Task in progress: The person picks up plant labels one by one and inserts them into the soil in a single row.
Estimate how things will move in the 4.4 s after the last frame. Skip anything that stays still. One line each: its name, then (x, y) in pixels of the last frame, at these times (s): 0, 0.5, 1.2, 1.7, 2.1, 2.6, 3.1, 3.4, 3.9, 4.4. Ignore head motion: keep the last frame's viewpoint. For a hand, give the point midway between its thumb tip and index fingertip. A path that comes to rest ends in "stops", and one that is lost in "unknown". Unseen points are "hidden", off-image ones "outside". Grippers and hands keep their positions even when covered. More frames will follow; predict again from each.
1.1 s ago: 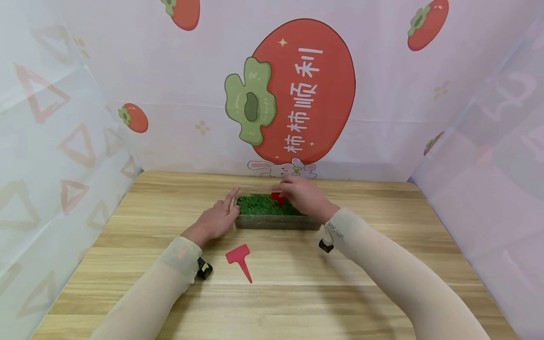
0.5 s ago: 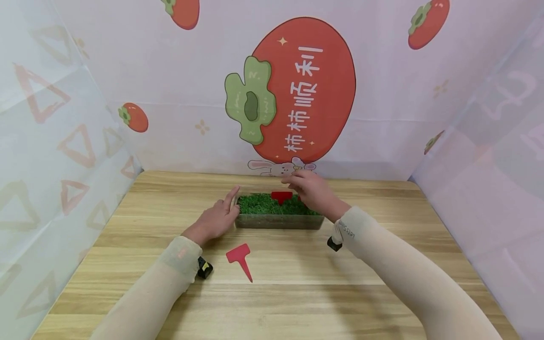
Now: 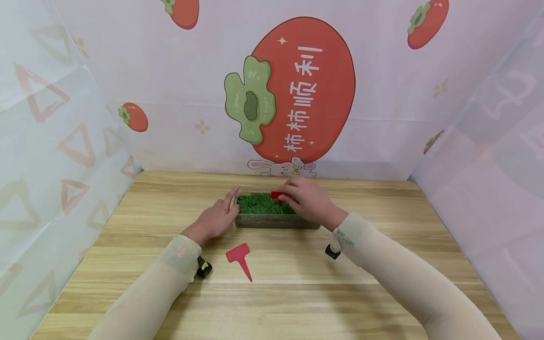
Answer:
right hand: (274, 197) (256, 218) (242, 250) (236, 264) (231, 271) (231, 272) (231, 268) stops

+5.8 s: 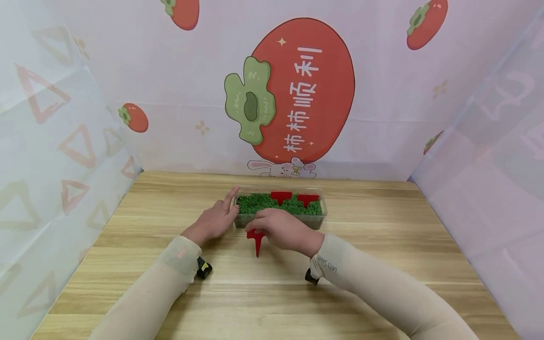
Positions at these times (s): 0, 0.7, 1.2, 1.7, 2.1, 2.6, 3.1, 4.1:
red T-shaped plant label: (257, 238) (259, 214) (256, 201) (256, 195) (254, 195) (252, 197) stops
right hand: (250, 234) (250, 210) (250, 196) (250, 191) (248, 192) (245, 194) stops

